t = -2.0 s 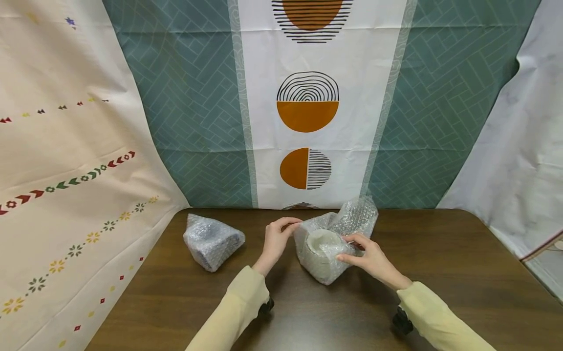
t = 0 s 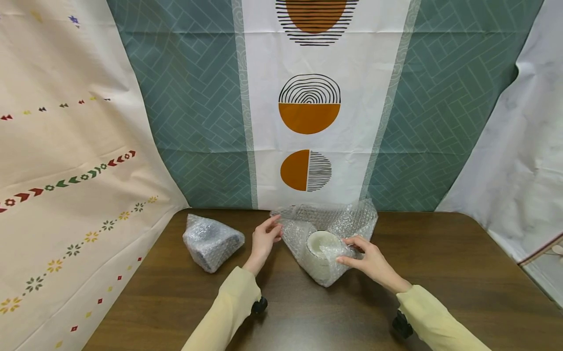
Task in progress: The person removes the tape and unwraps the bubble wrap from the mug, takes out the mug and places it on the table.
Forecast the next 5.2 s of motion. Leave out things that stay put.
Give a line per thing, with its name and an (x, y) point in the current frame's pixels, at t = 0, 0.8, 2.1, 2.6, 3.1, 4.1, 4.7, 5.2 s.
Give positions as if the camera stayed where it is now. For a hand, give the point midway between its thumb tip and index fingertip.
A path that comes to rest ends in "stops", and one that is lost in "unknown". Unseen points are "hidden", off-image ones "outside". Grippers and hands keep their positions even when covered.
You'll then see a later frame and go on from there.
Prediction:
left hand: (277, 221) (280, 228) (311, 240) (314, 244) stops

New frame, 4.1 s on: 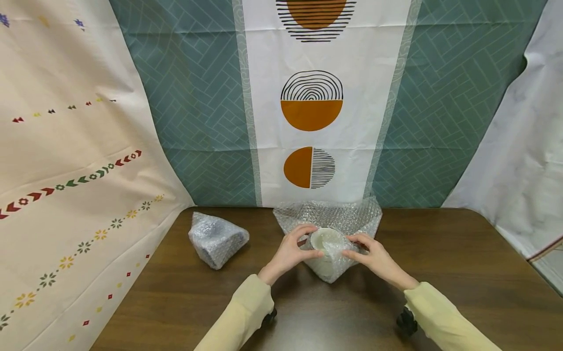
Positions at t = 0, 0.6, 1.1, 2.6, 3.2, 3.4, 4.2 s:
clear bubble wrap sheet: (331, 238) (330, 238) (331, 238) (335, 241) (340, 245) (342, 246) (344, 252)
right hand: (342, 246) (342, 244) (344, 243) (362, 245) (375, 250) (377, 254) (390, 273)

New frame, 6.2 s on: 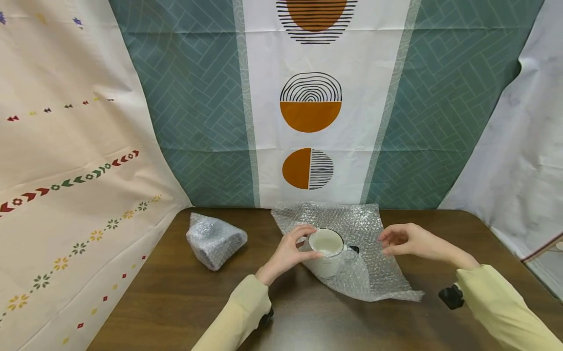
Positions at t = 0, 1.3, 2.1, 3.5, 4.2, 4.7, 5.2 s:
left hand: (316, 242) (316, 243) (317, 242) (316, 236) (319, 232) (316, 231) (308, 231)
right hand: (380, 248) (353, 234) (337, 233) stops

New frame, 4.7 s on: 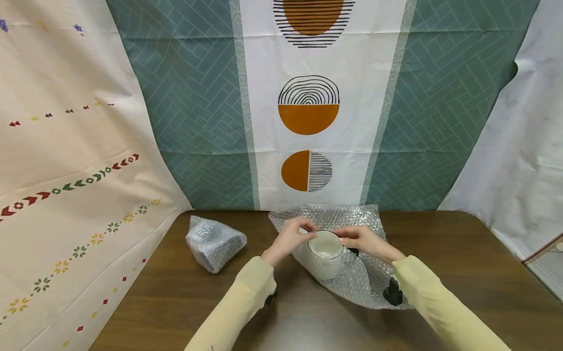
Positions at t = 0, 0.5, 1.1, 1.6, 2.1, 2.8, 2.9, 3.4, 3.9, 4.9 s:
clear bubble wrap sheet: (341, 258) (341, 259) (340, 260) (340, 261) (340, 261) (335, 261) (334, 261) (332, 262) stops
left hand: (315, 233) (307, 233) (304, 236) (311, 237) (305, 240) (284, 252) (281, 255) (274, 252) (273, 268) (261, 292)

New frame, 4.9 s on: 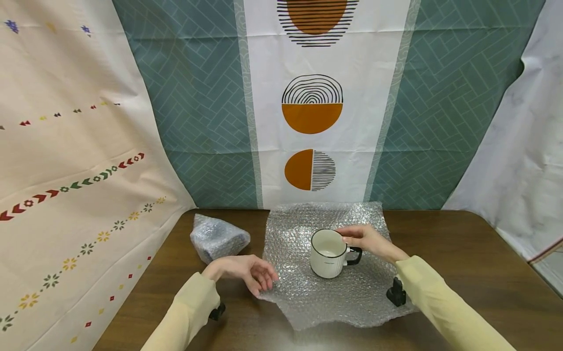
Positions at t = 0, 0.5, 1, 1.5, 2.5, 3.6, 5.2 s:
white mug with black rim and handle: (329, 253) (329, 254) (328, 254) (328, 254) (328, 254) (328, 254) (393, 238)
left hand: (265, 290) (265, 295) (265, 300) (269, 291) (279, 278) (278, 278) (279, 285)
right hand: (337, 236) (337, 236) (338, 236) (338, 236) (344, 241) (349, 252) (419, 234)

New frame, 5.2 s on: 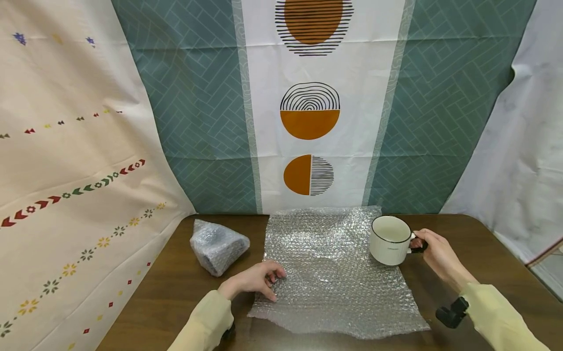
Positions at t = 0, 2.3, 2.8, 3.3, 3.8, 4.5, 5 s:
white mug with black rim and handle: (391, 241) hidden hidden (427, 250) stops
left hand: (279, 289) (278, 290) (278, 291) (278, 290) (275, 278) (262, 251) (241, 241)

